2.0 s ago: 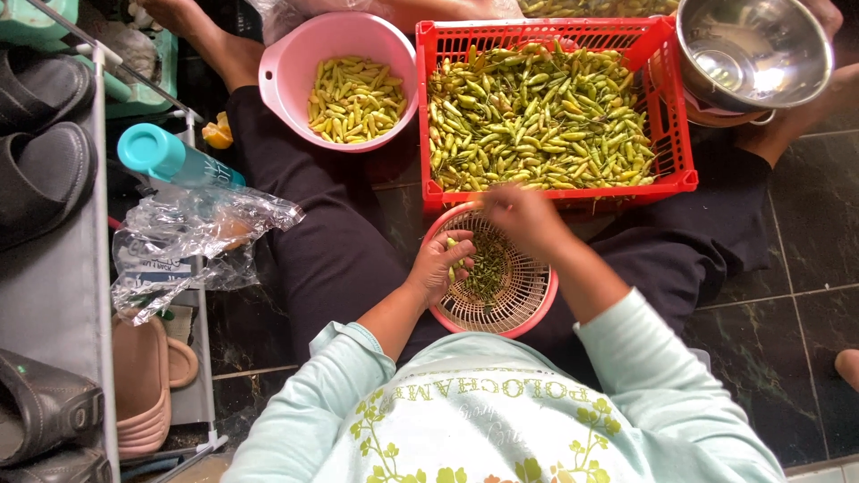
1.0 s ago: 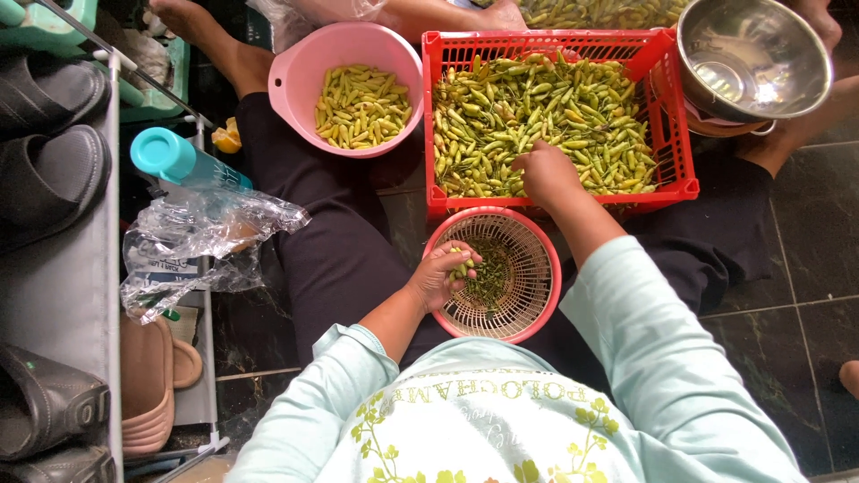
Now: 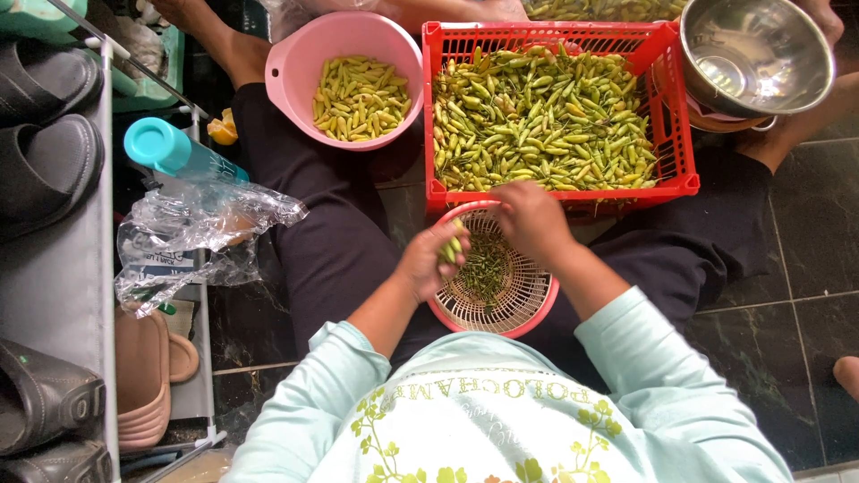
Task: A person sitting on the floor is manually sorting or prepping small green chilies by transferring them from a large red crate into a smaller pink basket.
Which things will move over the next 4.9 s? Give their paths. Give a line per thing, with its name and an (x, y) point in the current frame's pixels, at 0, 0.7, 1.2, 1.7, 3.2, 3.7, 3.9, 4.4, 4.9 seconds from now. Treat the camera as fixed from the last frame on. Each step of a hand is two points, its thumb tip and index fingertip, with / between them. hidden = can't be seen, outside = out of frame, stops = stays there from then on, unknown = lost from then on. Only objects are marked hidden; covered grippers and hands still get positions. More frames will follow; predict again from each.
handful of green chilies: hidden hidden (460, 234) (466, 254) (482, 270) (470, 260) (460, 268) (455, 251) (459, 257)
left hand: (455, 223)/(461, 231) (387, 105)/(385, 109) (473, 238)/(467, 233) (462, 242)/(462, 250) (487, 281)/(483, 293) (478, 266)/(480, 261) (476, 257)/(473, 262) (479, 252)/(471, 237) (480, 260)/(477, 252)
right hand: (495, 207)/(491, 199) (520, 184)/(526, 177) (473, 237)/(471, 231) (480, 288)/(480, 288) (496, 251)/(499, 248) (493, 181)/(494, 181) (494, 187)/(492, 181) (491, 209)/(497, 215) (489, 241)/(488, 244)

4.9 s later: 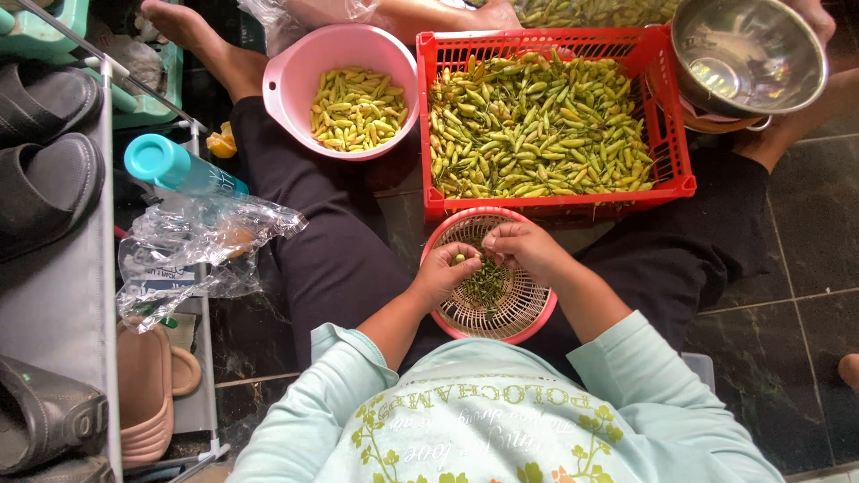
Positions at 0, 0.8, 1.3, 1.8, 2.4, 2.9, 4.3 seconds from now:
small green chili: hidden hidden hidden hidden (486, 227) (468, 260) hidden
left hand: (480, 262)/(477, 254) (474, 252)/(471, 239) (486, 265)/(482, 270) (466, 254)/(477, 256) (473, 249)/(474, 246) (484, 264)/(484, 269) (471, 246)/(476, 258)
right hand: (488, 242)/(487, 246) (494, 173)/(496, 171) (484, 255)/(493, 258) (502, 168)/(499, 164) (505, 201)/(509, 197) (494, 250)/(495, 242) (477, 257)/(480, 249)

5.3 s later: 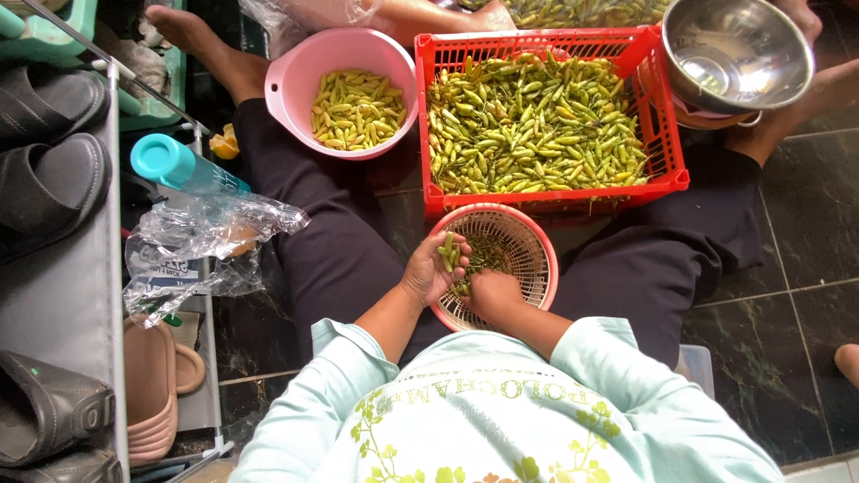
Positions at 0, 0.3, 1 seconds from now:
left hand: (442, 233)/(461, 237) (445, 241)/(458, 235) (463, 240)/(469, 239)
right hand: (464, 299)/(480, 290) (471, 290)/(477, 292) (496, 284)/(491, 278)

